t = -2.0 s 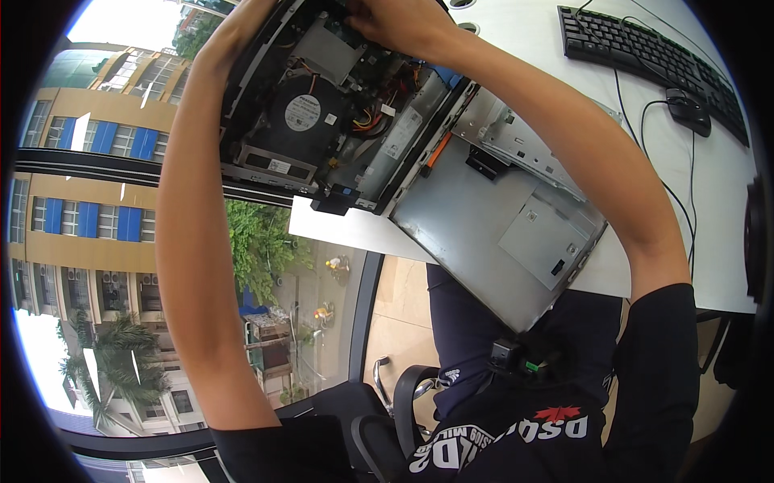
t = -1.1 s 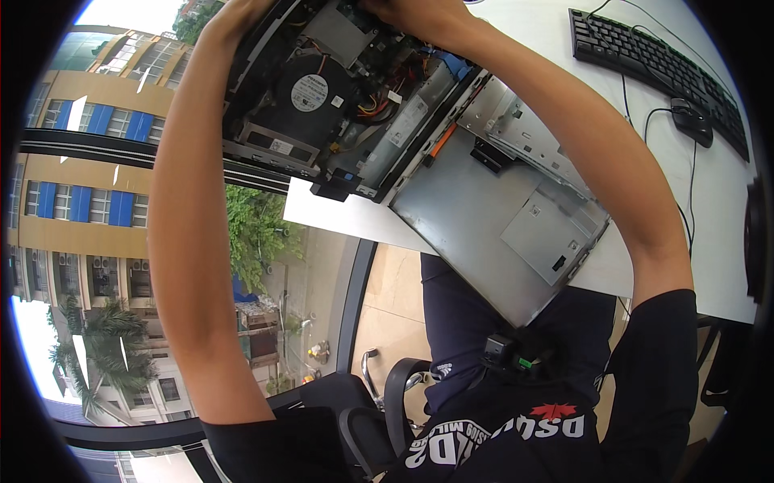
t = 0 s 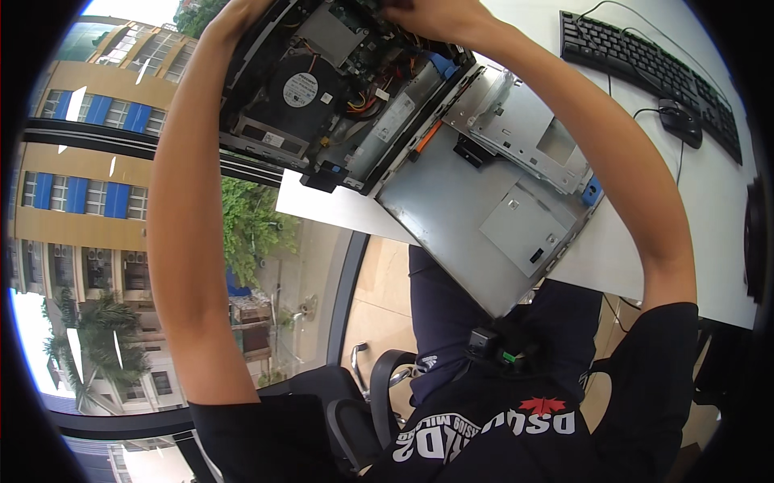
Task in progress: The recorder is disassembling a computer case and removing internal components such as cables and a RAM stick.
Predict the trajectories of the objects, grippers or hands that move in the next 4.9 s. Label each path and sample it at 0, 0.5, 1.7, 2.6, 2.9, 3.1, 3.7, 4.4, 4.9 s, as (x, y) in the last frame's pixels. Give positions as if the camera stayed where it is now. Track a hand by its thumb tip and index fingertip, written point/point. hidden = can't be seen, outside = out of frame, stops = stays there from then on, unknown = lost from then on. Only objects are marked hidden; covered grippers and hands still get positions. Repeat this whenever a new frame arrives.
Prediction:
open black computer case: (341, 89) (355, 80) (361, 69) (364, 75) (360, 74) (359, 74) (360, 77) stops
metal drive cage with blue latch: (532, 130) (532, 130) (532, 130) (527, 139) (508, 133) (492, 126) (509, 131) (508, 118) (512, 126)
right hand: (394, 11)/(402, 9) (627, 91)/(608, 88) (666, 181)/(636, 159) (639, 168)/(609, 160) (646, 134)/(604, 123) (626, 112)/(585, 97) (620, 157)/(609, 164) (627, 156)/(602, 144) (624, 155)/(606, 160)

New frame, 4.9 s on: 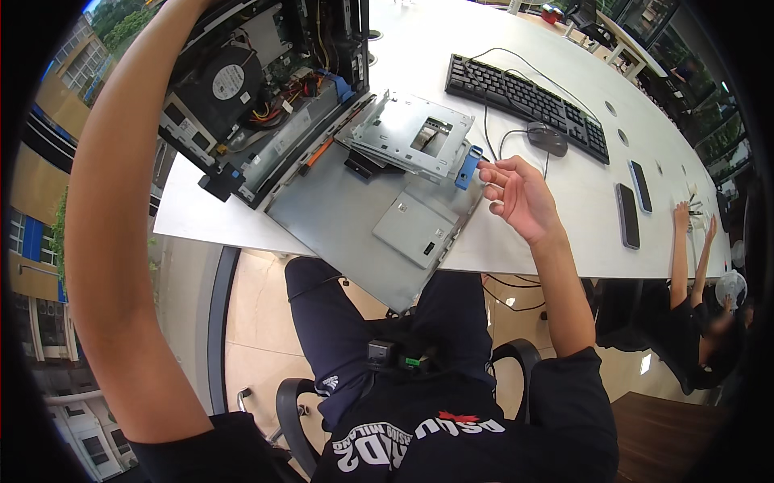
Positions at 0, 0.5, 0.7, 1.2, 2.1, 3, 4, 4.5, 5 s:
open black computer case: (269, 92) (270, 90) (268, 89) (274, 88) (274, 81) (267, 81) (270, 81) (250, 94) (219, 101)
metal drive cage with blue latch: (414, 136) (415, 141) (408, 138) (392, 128) (338, 16) (323, 14) (313, 25) (302, 48) (302, 48)
right hand: (501, 162)/(485, 168) (509, 141)/(485, 130) (478, 116)/(452, 117) (456, 93)/(417, 108) outside outside/(331, 1) (358, 31)/(346, 45) (306, 146)/(306, 139) (295, 160)/(293, 158)

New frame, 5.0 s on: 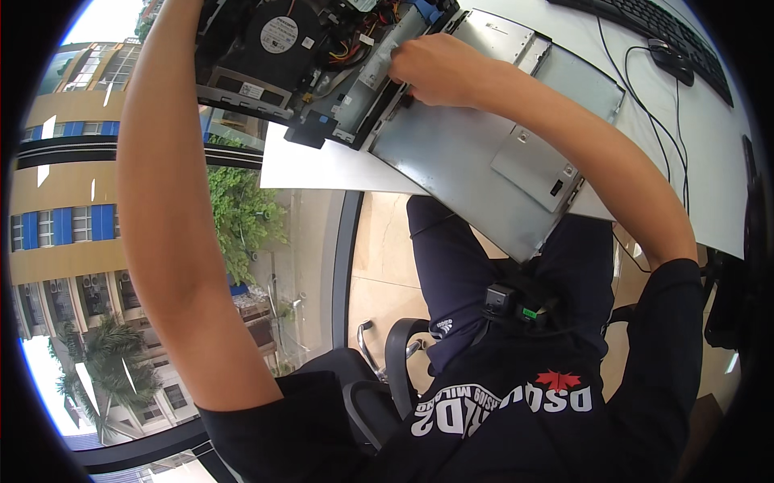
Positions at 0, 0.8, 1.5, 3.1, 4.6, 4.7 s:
orange SATA cable: hidden hidden (488, 48) (339, 44) (340, 65) (341, 64)
left hand: outside outside outside (206, 7)/(221, 21) outside/(246, 2) outside/(246, 2)
right hand: (413, 85)/(410, 84) (431, 90)/(426, 82) outside (316, 70)/(325, 65) (359, 66)/(356, 71) (368, 62)/(368, 76)

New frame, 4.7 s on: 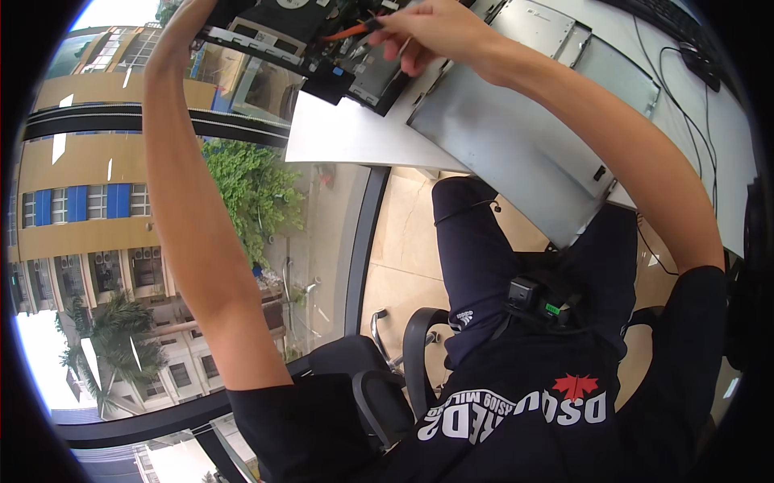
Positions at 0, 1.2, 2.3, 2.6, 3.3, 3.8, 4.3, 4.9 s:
open black computer case: (333, 27) (326, 23) (347, 10) outside outside outside stops
orange SATA cable: (347, 31) (325, 28) (337, 31) stops
slim optical drive: (535, 33) (535, 33) (535, 33) (535, 33) (535, 33) (534, 21) outside outside
left hand: outside outside/(203, 8) outside outside outside (499, 83)/(513, 52) (488, 5)/outside outside
right hand: (377, 33)/(377, 48) (308, 49)/(317, 47) (339, 47)/(342, 48) (433, 37)/(428, 26) unknown

